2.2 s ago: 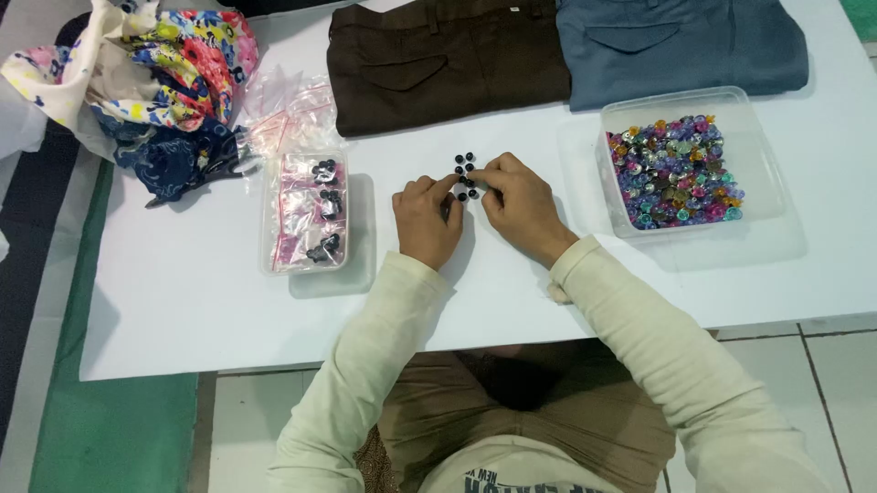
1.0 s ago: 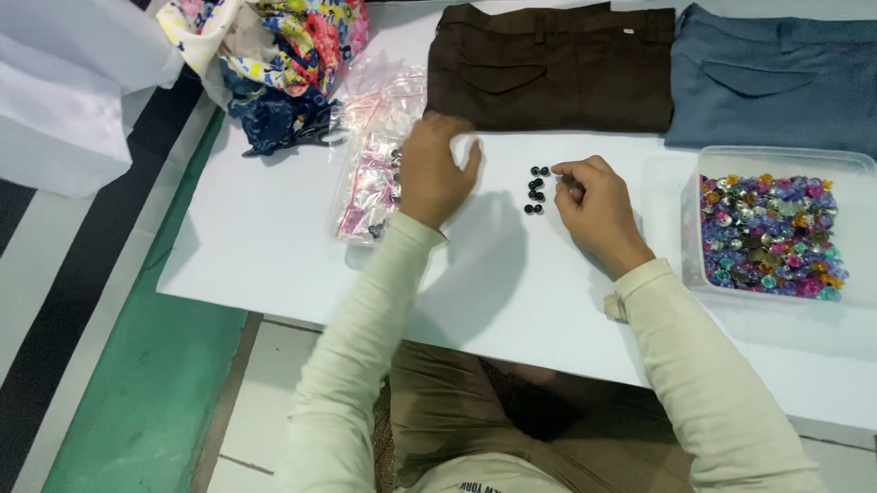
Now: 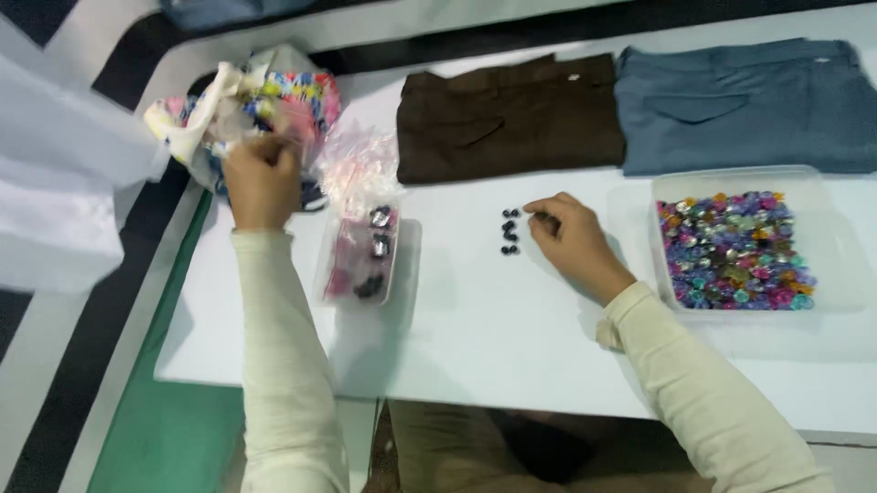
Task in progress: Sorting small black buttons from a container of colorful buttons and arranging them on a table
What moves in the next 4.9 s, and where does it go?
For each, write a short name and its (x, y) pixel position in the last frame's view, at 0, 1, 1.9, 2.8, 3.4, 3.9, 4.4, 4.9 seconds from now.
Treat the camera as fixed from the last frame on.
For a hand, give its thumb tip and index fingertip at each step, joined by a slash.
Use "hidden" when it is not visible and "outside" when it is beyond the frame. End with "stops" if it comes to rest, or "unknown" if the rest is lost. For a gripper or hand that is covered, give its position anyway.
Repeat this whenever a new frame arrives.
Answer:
small clear zip bag: (285, 130) (511, 189) (515, 191) (501, 186) (505, 186) (509, 195) (499, 209) (491, 208)
left hand: (292, 149)/(299, 146) (514, 195)/(512, 197) (519, 198)/(520, 210) (518, 201)/(522, 205) (523, 215)/(527, 211) (504, 213)/(499, 224) (501, 205)/(499, 215) (495, 207)/(496, 213)
right hand: (533, 224)/(526, 212) (522, 203)/(520, 202) (525, 212)/(516, 203) (535, 206)/(529, 209) (518, 207)/(522, 191) (533, 210)/(531, 219) (513, 229)/(502, 230) (522, 252)/(488, 209)

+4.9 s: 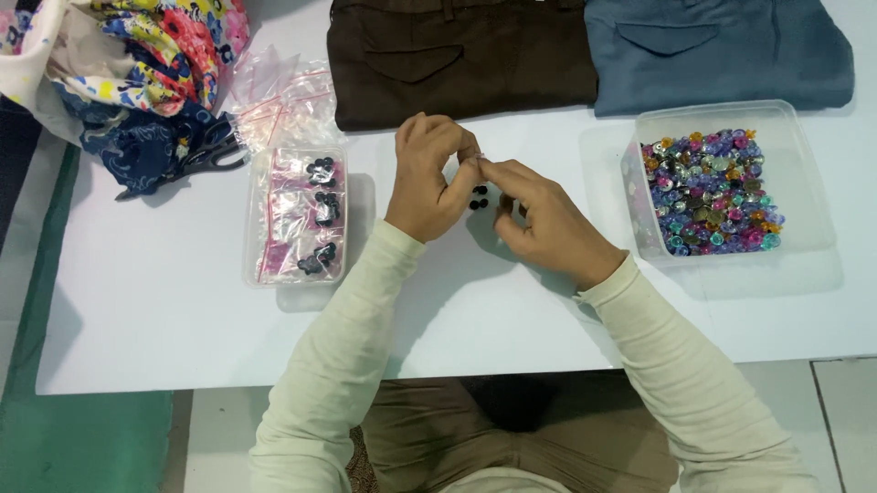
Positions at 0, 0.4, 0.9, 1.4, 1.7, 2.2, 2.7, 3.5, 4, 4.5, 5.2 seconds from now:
small clear zip bag: (467, 164) (476, 172) (469, 165) (424, 143) (427, 144) (448, 148) (430, 144) (435, 144) (459, 151) (422, 138) (456, 154)
pair of small black buttons: hidden hidden hidden (470, 164) (475, 160) (489, 130) (419, 164) (416, 164) (440, 172) hidden hidden
pair of small black buttons: hidden hidden hidden (472, 175) (472, 175) (472, 175) (472, 175) (492, 141) (489, 137) hidden hidden
pair of small black buttons: (480, 190) (480, 190) (480, 190) (480, 190) (480, 190) (480, 190) (480, 190) (480, 190) (480, 190) (472, 190) (495, 138)
left hand: (471, 164)/(473, 170) (498, 184)/(496, 144) (490, 175)/(485, 138) (447, 149)/(426, 113) (455, 150)/(433, 112) (473, 163)/(455, 120) (459, 146)/(433, 106) (465, 149)/(440, 108) (484, 165)/(463, 123) (446, 139)/(418, 104) (479, 164)/(460, 122)
right hand: (505, 216)/(465, 166) (517, 210)/(484, 156) (514, 198)/(489, 146) (488, 171)/(456, 158) (482, 164)/(470, 160) (493, 132)/(481, 120) (496, 131)/(474, 118) (492, 148)/(481, 140) (483, 138)/(472, 112) (483, 196)/(460, 189) (494, 141)/(480, 128)

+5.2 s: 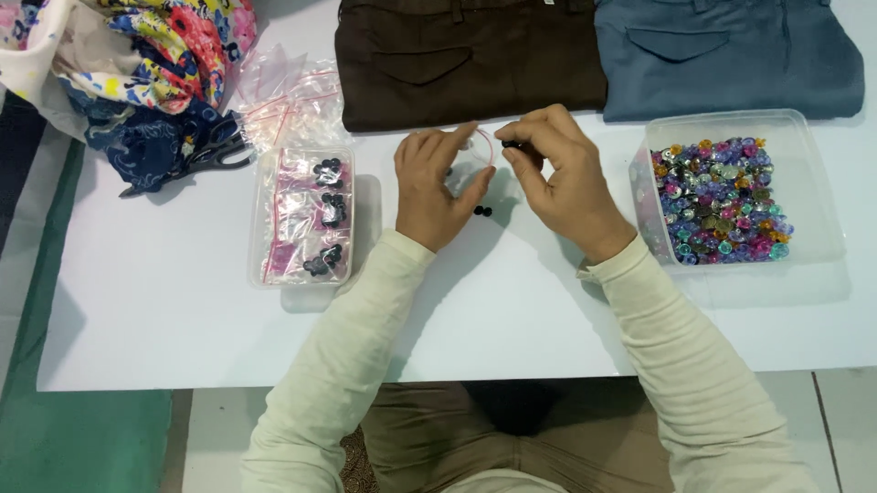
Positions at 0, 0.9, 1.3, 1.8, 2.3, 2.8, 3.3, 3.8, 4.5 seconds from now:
small clear zip bag: (469, 159) (454, 150) (479, 160) (492, 158) (478, 177) (488, 167) (479, 174) (471, 170) (486, 217)
pair of small black buttons: (482, 211) (491, 200) (505, 151) hidden hidden hidden hidden hidden hidden
left hand: (492, 169)/(474, 126) (481, 156)/(455, 115) (500, 173)/(485, 124) (509, 174)/(495, 121) (497, 165)/(497, 136) (481, 158)/(469, 145) (461, 169)/(452, 183) (460, 176)/(450, 177) (487, 194)/(492, 191)
right hand: (510, 146)/(496, 133) (495, 203)/(484, 195) (507, 147)/(498, 131) (526, 181)/(524, 97) (500, 189)/(484, 164) (510, 169)/(500, 149) (506, 176)/(500, 171) (490, 196)/(483, 180) (500, 195)/(505, 194)

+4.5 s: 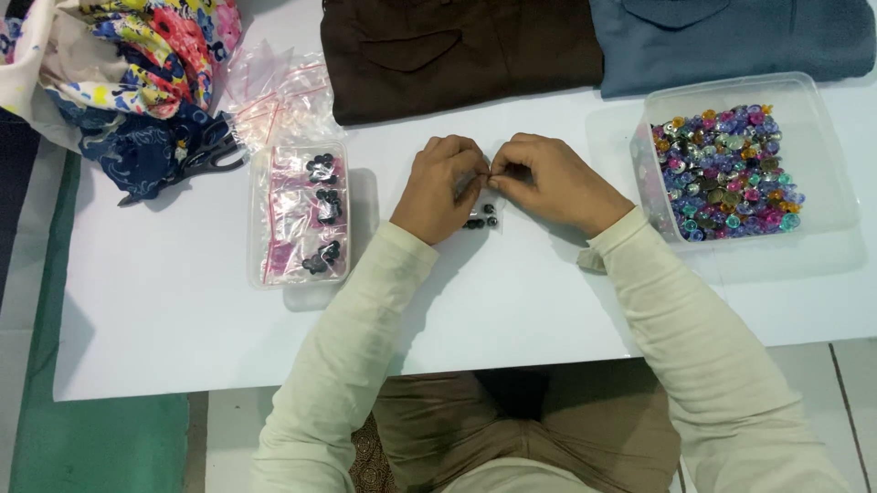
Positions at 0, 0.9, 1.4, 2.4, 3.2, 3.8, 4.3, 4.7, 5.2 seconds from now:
small clear zip bag: (480, 204) (484, 167) (481, 161) (482, 154) (492, 198) (504, 198) (464, 181) (312, 224) (321, 239)
left hand: (479, 179)/(484, 176) (491, 190)/(473, 138) (503, 196)/(465, 145) (487, 159)/(500, 139) (488, 175)/(488, 155) (488, 181)/(488, 145) (434, 225)/(429, 192) (272, 253)/(239, 232) (296, 280)/(271, 245)
right hand: (492, 180)/(497, 179) (514, 154)/(513, 161) (512, 155)/(511, 157) (508, 161)/(503, 161) (502, 178)/(501, 178) (498, 177)/(500, 175) (479, 200)/(480, 203) (309, 267)/(313, 244) (312, 308)/(297, 266)

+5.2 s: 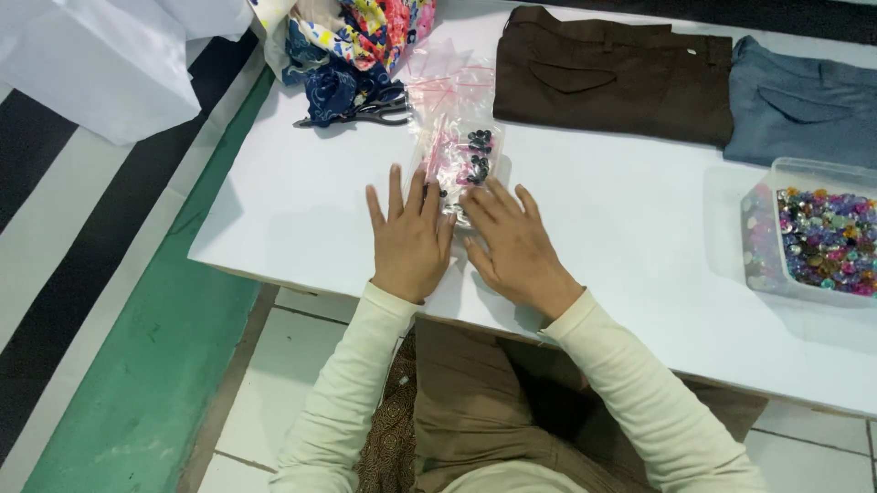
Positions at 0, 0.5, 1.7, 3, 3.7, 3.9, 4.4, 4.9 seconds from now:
small clear zip bag: (449, 203) (411, 203) stops
left hand: (453, 215)/(438, 183) (562, 303)/(555, 253) (803, 207)/(832, 216) (814, 230)/(816, 230) (810, 232)/(828, 247) (785, 210)/(791, 226) (803, 208)/(799, 222) (832, 194)/(854, 187)
right hand: (465, 238)/(461, 202) (568, 279)/(574, 238) (758, 324)/(758, 312) outside outside outside outside outside

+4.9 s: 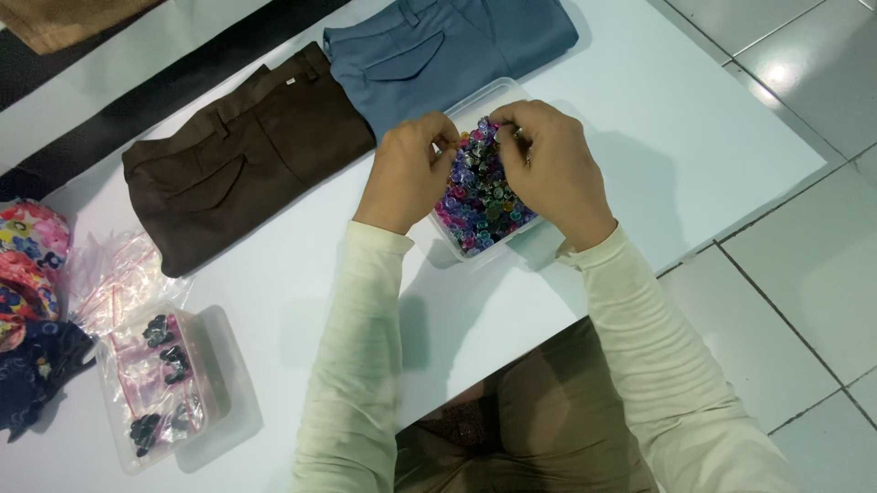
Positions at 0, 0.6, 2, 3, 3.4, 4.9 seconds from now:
left hand: (450, 156)/(457, 141) (442, 178)/(458, 162) (452, 169)/(457, 169) (473, 158)/(476, 149) (454, 158)/(458, 157) (392, 158)/(410, 131)
right hand: (507, 129)/(492, 119) (509, 158)/(473, 136) (527, 147)/(493, 120) (527, 140)/(497, 114) (523, 139)/(495, 117) (497, 154)/(477, 146)

